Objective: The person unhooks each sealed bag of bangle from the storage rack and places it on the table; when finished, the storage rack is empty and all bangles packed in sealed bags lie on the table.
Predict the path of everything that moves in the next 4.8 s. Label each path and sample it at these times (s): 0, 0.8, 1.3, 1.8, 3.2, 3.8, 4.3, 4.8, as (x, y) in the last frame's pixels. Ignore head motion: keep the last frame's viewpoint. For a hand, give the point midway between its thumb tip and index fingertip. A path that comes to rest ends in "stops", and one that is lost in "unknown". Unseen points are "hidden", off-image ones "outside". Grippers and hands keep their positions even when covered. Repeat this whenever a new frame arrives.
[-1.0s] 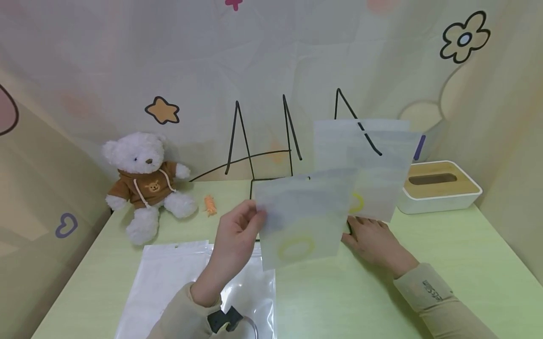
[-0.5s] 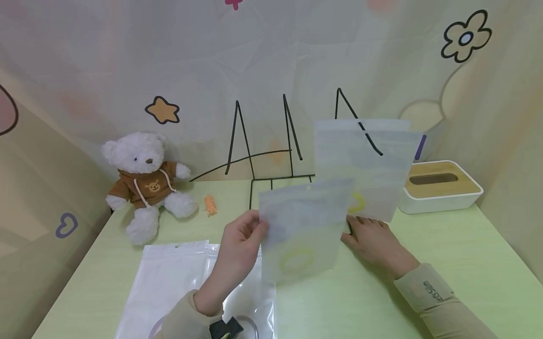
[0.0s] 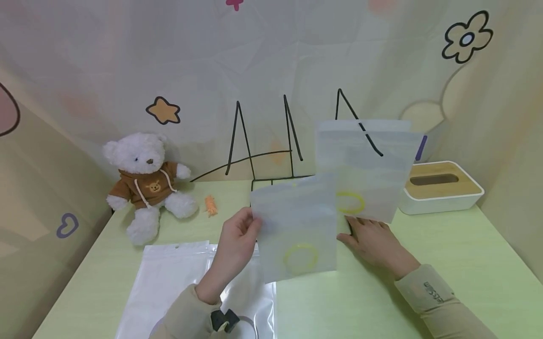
sealed bag with pale green bangle: (297, 229) (295, 259) (302, 275) (295, 290) (310, 296) (313, 299) stops
left hand: (267, 215) (272, 233) (267, 248) (263, 257) (274, 252) (288, 286) (283, 277) (266, 240)

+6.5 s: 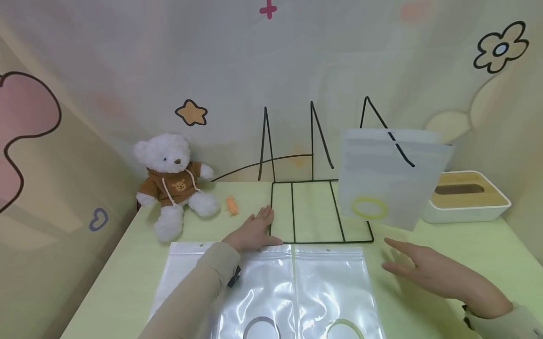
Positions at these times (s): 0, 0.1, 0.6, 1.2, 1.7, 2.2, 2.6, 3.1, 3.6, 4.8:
sealed bag with yellow bangle: (391, 184) (391, 184) (391, 184) (391, 184) (391, 184) (392, 183) (396, 185) (401, 190) (407, 195) (411, 205)
right hand: (379, 244) (389, 245) (441, 197) (442, 174) (439, 167) (430, 169) (433, 169) (438, 169) (440, 167) (443, 173)

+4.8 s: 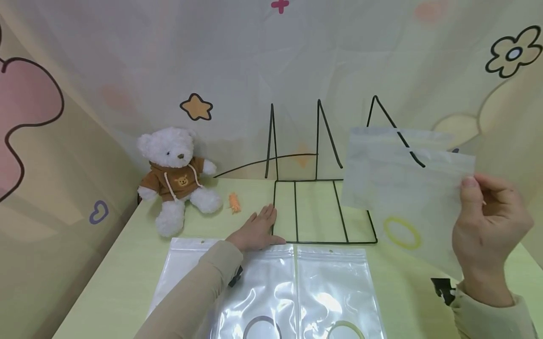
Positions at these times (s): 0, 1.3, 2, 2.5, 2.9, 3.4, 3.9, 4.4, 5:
sealed bag with yellow bangle: (421, 208) (435, 227) (440, 258) (445, 277) (449, 273) (436, 289) (426, 300) (419, 306) (417, 307)
right hand: (455, 176) (477, 188) (490, 218) (490, 229) (483, 224) (457, 236) (439, 252) (434, 262) (430, 267)

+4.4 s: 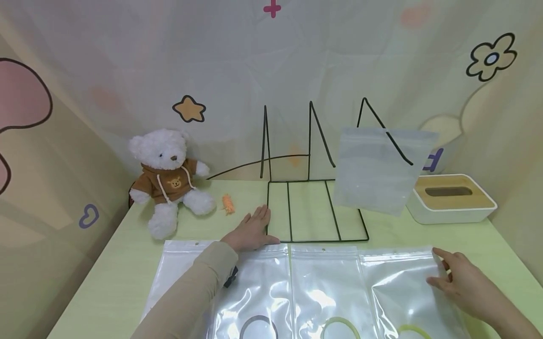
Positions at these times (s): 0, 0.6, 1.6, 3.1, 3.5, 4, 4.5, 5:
right hand: (422, 257) (419, 262) (414, 240) (422, 163) (427, 156) (425, 152) stops

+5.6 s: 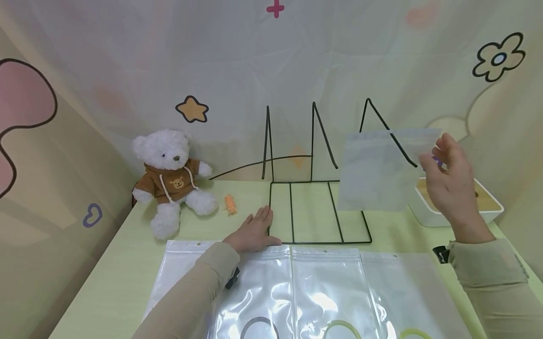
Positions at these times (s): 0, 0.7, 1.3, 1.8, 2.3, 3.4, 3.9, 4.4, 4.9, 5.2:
sealed bag with clear bangle: (384, 169) (383, 169) (389, 173) (404, 188) (422, 200) hidden hidden (512, 293) (496, 294) (505, 303)
right hand: (427, 145) (426, 144) (424, 152) (434, 152) (449, 162) unknown

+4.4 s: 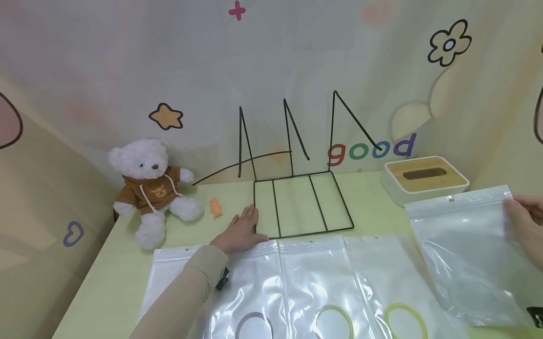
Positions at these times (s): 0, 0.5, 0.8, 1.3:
sealed bag with clear bangle: (473, 258) (462, 261) (471, 268) (472, 274)
right hand: (488, 199) (469, 205) (476, 216) (475, 219)

